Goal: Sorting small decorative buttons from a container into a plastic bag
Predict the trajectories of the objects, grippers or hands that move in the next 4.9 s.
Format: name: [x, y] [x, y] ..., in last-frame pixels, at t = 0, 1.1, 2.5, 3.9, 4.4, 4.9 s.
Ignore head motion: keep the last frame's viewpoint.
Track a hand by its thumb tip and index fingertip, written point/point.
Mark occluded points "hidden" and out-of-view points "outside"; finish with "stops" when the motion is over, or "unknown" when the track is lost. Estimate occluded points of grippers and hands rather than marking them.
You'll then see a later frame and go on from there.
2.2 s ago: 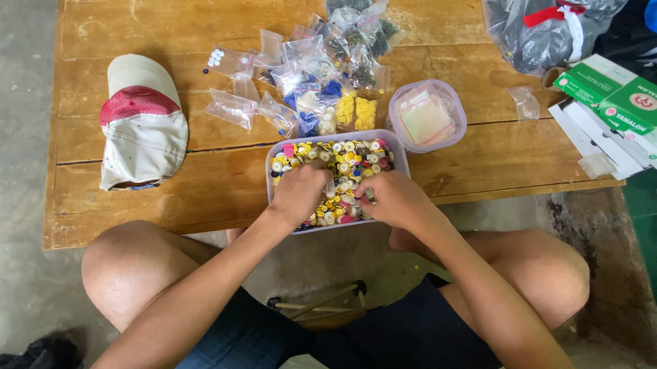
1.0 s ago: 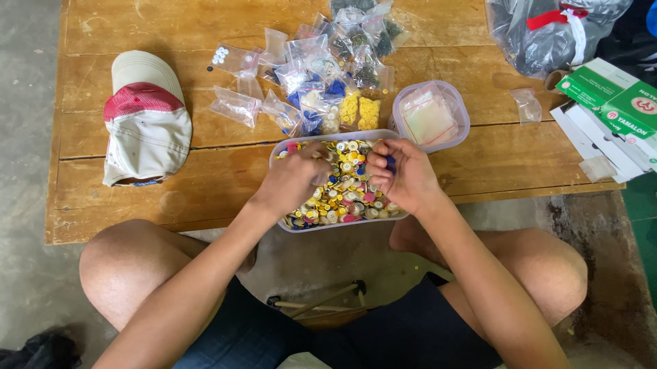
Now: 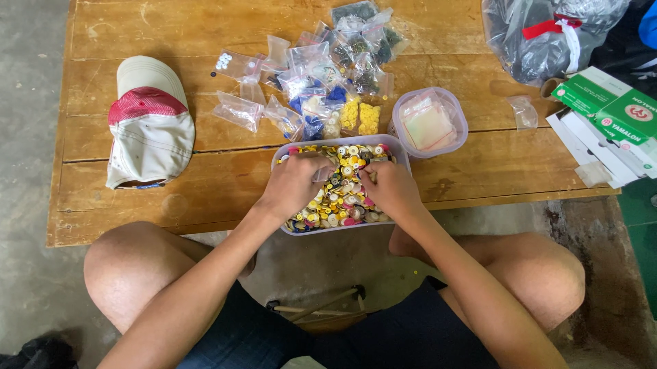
small clear plastic zip bag: [322, 173] [327, 174] [322, 170] [313, 196] [319, 176] [315, 195]
left hand: [316, 179]/[330, 176] [336, 173]/[350, 169] [335, 174]/[343, 170] [313, 215]/[313, 199] [325, 187]/[331, 163] [311, 202]/[319, 195]
right hand: [361, 173]/[361, 174] [366, 163]/[365, 170] [340, 183]/[342, 180] [362, 133]/[358, 141] [380, 128]/[376, 137] [347, 197]/[347, 192]

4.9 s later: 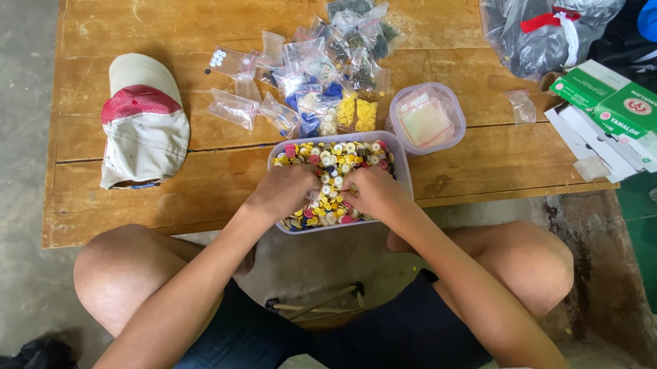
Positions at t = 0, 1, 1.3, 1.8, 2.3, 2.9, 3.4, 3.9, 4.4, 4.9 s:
small clear plastic zip bag: [312, 193] [319, 185] [317, 178] [313, 172] [315, 163] [308, 155] [315, 168] [284, 185] [303, 215] [303, 192]
handful of blue buttons: hidden hidden hidden hidden [354, 167] [343, 170] [342, 177] [343, 179] [344, 180] [360, 183]
left hand: [308, 200]/[316, 193] [308, 188]/[322, 180] [309, 185]/[323, 177] [319, 176]/[328, 172] [336, 160]/[345, 154] [332, 149]/[339, 139] [342, 164]/[350, 151] [294, 191]/[301, 187] [298, 215]/[304, 212] [304, 200]/[313, 198]
right hand: [344, 195]/[344, 189] [351, 194]/[353, 196] [356, 188]/[361, 186] [350, 195]/[355, 194] [347, 166]/[345, 167] [335, 143]/[335, 154] [332, 144]/[313, 157] [316, 214]/[315, 205] [325, 183]/[322, 182] [355, 169]/[355, 175]

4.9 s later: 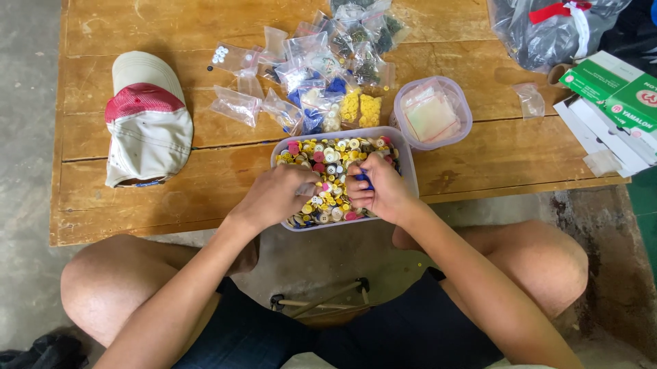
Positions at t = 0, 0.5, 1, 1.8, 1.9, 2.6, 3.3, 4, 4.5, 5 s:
small clear plastic zip bag: [306, 189] [317, 212] [318, 211] [318, 167] [316, 162] [334, 166] [329, 160] [330, 156] [327, 157] [319, 156]
handful of blue buttons: [363, 179] [371, 162] [372, 162] [349, 182] [351, 179] [350, 147] [343, 141] [345, 143] [342, 150] [326, 179]
left hand: [308, 197]/[316, 195] [315, 221]/[322, 212] [314, 219]/[327, 209] [344, 177]/[346, 142] [341, 172]/[340, 139] [351, 178]/[327, 115] [349, 167]/[317, 109] [348, 164]/[308, 103] [344, 165]/[304, 103] [332, 166]/[308, 110]
right hand: [359, 165]/[359, 171] [367, 148]/[367, 155] [367, 146]/[368, 155] [342, 160]/[331, 169] [344, 157]/[333, 165] [354, 118]/[341, 128] [346, 117]/[322, 124] [350, 117]/[314, 122] [360, 122]/[316, 106] [322, 147]/[310, 102]

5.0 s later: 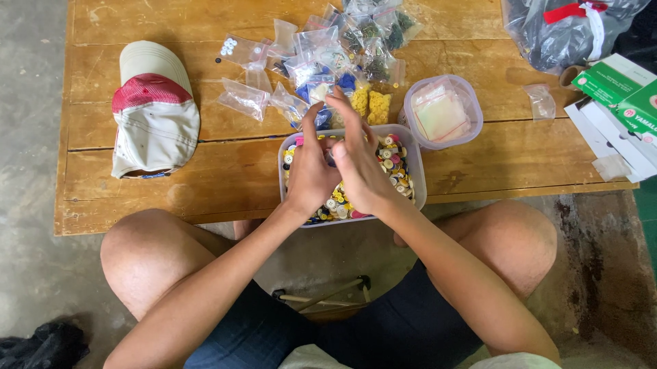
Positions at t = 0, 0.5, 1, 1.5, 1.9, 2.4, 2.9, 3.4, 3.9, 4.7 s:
small clear plastic zip bag: [331, 154] [330, 177] [349, 155] [344, 145] [320, 152] [333, 147] [333, 145] [322, 148] [322, 155] [325, 149]
handful of blue buttons: [338, 177] [324, 201] [339, 162] [331, 160] hidden hidden hidden [316, 158] hidden hidden
left hand: [343, 164]/[321, 107] [357, 186]/[347, 161] [348, 176]/[350, 158] [349, 161]/[340, 152] [325, 165]/[317, 155] [333, 155]/[329, 143] [335, 159]/[332, 149] [332, 166]/[324, 154] [320, 159]/[328, 153] [316, 154]/[332, 148]
right hand: [339, 145]/[326, 99] [340, 165]/[349, 178] [361, 139]/[375, 160] [386, 123]/[384, 132] [378, 171]/[392, 152] [367, 148]/[367, 148] [368, 166]/[354, 153] [352, 161]/[339, 151] [370, 160]/[360, 148] [368, 155]/[355, 149]

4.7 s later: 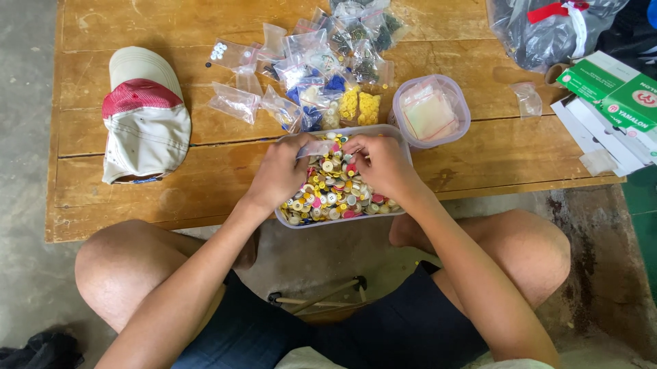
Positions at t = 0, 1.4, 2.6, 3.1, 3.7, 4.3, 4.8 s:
small clear plastic zip bag: [314, 149] [312, 167] [304, 162] [299, 182] [295, 162] [287, 148] [278, 141]
handful of blue buttons: hidden hidden hidden hidden [287, 162] [277, 150] [267, 144]
left hand: [306, 154]/[321, 147] [297, 174]/[311, 164] [282, 171]/[299, 156] [295, 190]/[298, 179] [289, 169]/[296, 161] [285, 160]/[287, 151] [275, 150]/[282, 140]
right hand: [357, 153]/[344, 148] [348, 170]/[346, 170] [328, 188]/[310, 187] [346, 172]/[339, 172] [324, 176]/[321, 174] [308, 177]/[305, 172] [304, 159]/[297, 169]

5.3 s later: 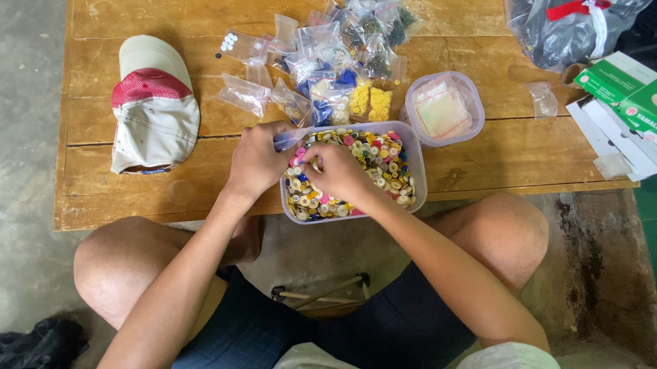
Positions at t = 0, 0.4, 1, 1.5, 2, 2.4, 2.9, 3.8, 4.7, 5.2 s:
small clear plastic zip bag: [291, 138] [325, 154] [326, 144] [339, 152] [326, 148] [324, 140] [293, 121] [318, 159] [325, 146] [325, 151]
handful of blue buttons: [282, 140] [314, 156] [318, 152] [319, 155] [320, 159] [321, 162] hidden hidden hidden hidden
few blue buttons: hidden hidden [366, 153] [380, 128] [328, 142] hidden hidden hidden hidden hidden
left hand: [296, 146]/[301, 137] [340, 160]/[349, 146] [347, 144]/[351, 137] [352, 166]/[341, 157] [345, 156]/[336, 151] [338, 139]/[334, 135] [312, 127]/[302, 117] [303, 159]/[322, 151] [340, 157]/[344, 155] [352, 161]/[349, 154]
right hand: [306, 163]/[301, 164] [340, 143]/[325, 147] [357, 131]/[340, 138] [386, 108]/[354, 106] [343, 144]/[322, 108] [359, 115]/[346, 116] [314, 158]/[310, 151] [347, 152]/[346, 147] [352, 155]/[346, 148] [343, 142]/[332, 132]

